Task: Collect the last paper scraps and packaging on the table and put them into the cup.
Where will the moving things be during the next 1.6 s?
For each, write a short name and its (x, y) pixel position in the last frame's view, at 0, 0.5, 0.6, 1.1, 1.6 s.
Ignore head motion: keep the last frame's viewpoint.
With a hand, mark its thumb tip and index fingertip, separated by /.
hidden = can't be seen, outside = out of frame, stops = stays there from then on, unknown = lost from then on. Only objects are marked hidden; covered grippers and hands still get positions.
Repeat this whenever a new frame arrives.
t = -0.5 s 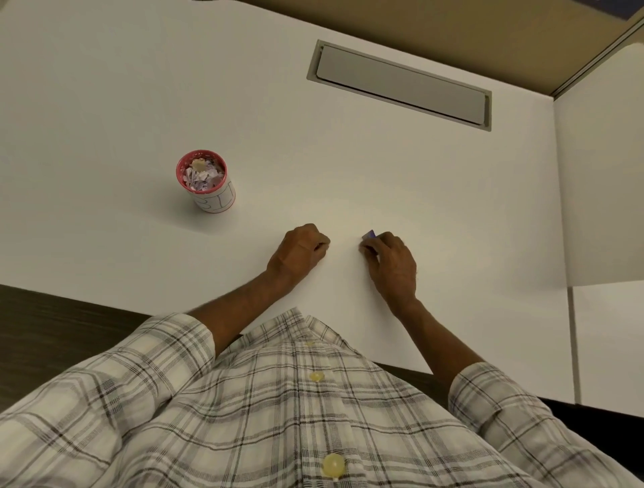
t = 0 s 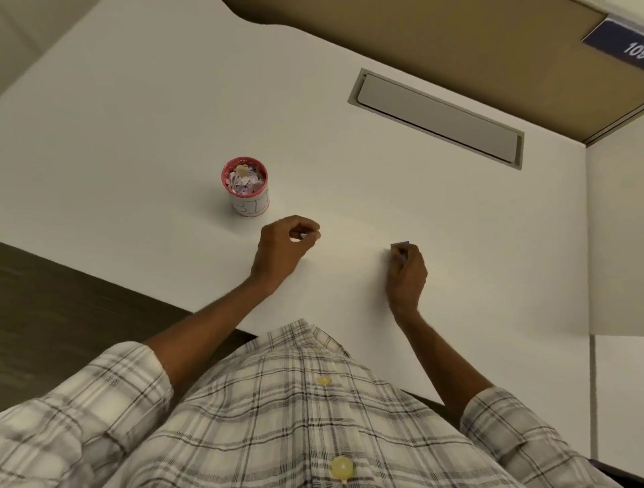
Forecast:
small blue and white packaging: (404, 247) (268, 160) (262, 156) (247, 174) hidden
left hand: (317, 234)/(316, 228) (236, 159)/(228, 131) (229, 153)/(227, 130) (249, 163)/(250, 155) (251, 183)/(255, 183)
right hand: (398, 252)/(394, 251) (260, 159)/(268, 157) (258, 151)/(261, 156) (267, 167)/(262, 165) (338, 221)/(336, 226)

